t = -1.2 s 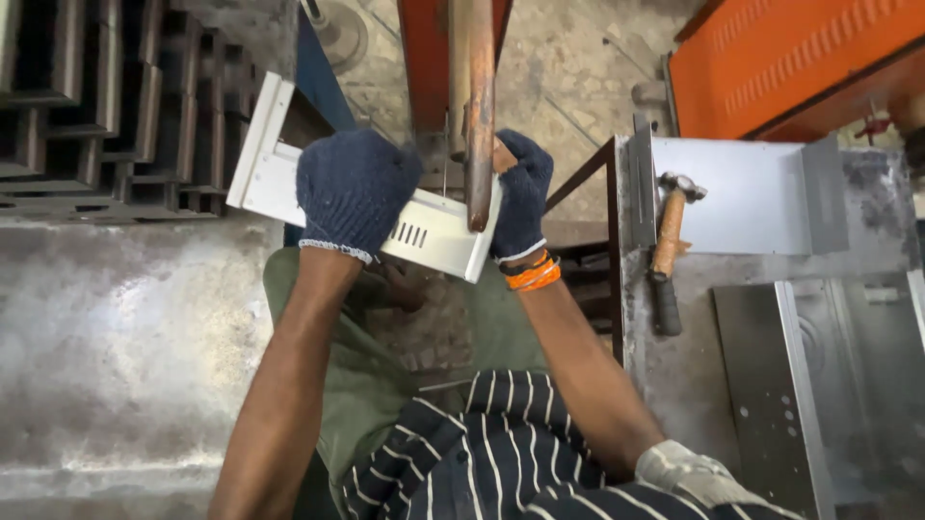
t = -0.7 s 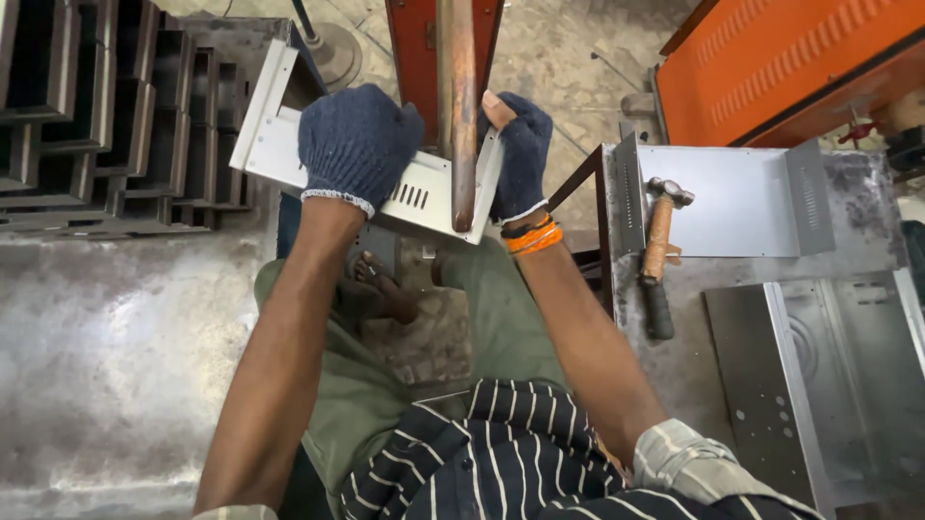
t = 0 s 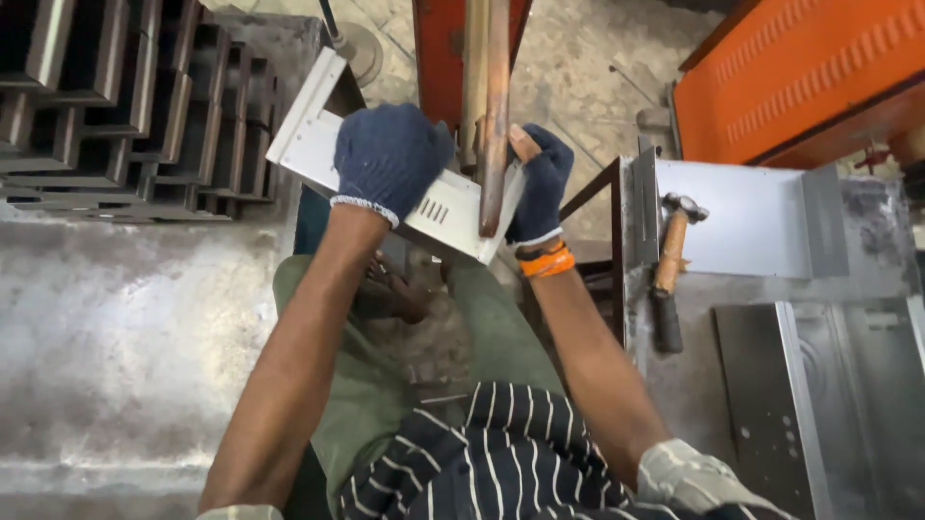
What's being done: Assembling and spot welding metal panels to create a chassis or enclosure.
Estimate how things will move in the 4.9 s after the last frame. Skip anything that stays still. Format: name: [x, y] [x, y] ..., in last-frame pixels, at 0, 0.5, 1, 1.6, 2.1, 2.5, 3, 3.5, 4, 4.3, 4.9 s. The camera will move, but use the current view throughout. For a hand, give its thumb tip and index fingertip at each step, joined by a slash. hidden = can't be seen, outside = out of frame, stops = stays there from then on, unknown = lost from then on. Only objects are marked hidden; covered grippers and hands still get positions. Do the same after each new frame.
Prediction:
vented sheet-metal chassis: [397, 173] [397, 186] [415, 224] [641, 426] outside outside outside stops
flat metal file with black handle: [652, 240] [652, 240] [652, 240] [652, 240] [652, 240] [652, 240] [667, 243] [649, 243] [585, 216] [495, 209] [489, 217]
left hand: [449, 133]/[420, 155] [450, 144]/[418, 166] [457, 185]/[424, 201] [725, 418]/[645, 439] outside/[893, 479] [794, 411]/[790, 389] [724, 373]/[722, 366] [591, 314]/[596, 316] [446, 143]/[459, 131] [479, 105]/[494, 92] [475, 103]/[505, 106]
right hand: [518, 133]/[518, 158] [520, 152]/[515, 177] [547, 171]/[532, 202] [808, 273]/[751, 333] outside outside [722, 294]/[731, 287] [669, 297]/[683, 284] [606, 304]/[604, 278] [523, 321]/[526, 287] [515, 257]/[505, 287]

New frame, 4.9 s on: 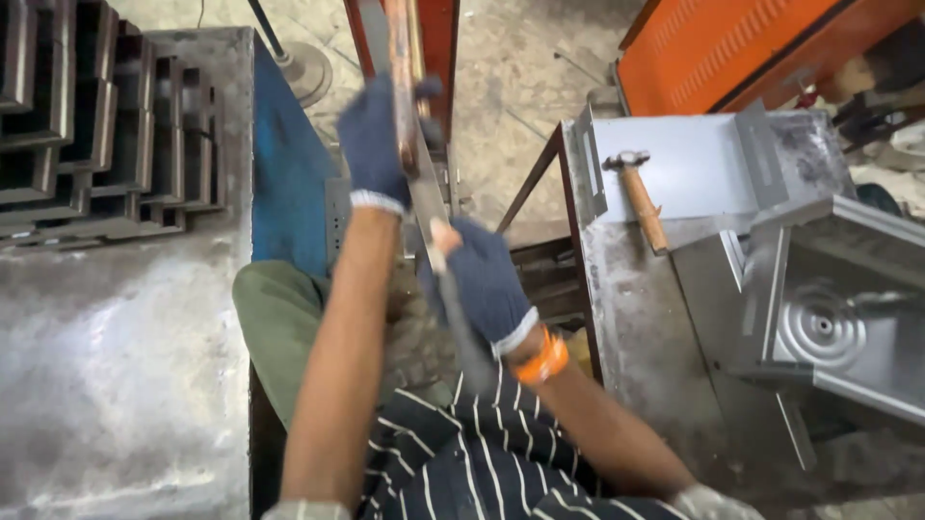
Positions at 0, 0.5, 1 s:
left hand: [387, 83]/[421, 84] [375, 76]/[407, 72] [377, 86]/[412, 87]

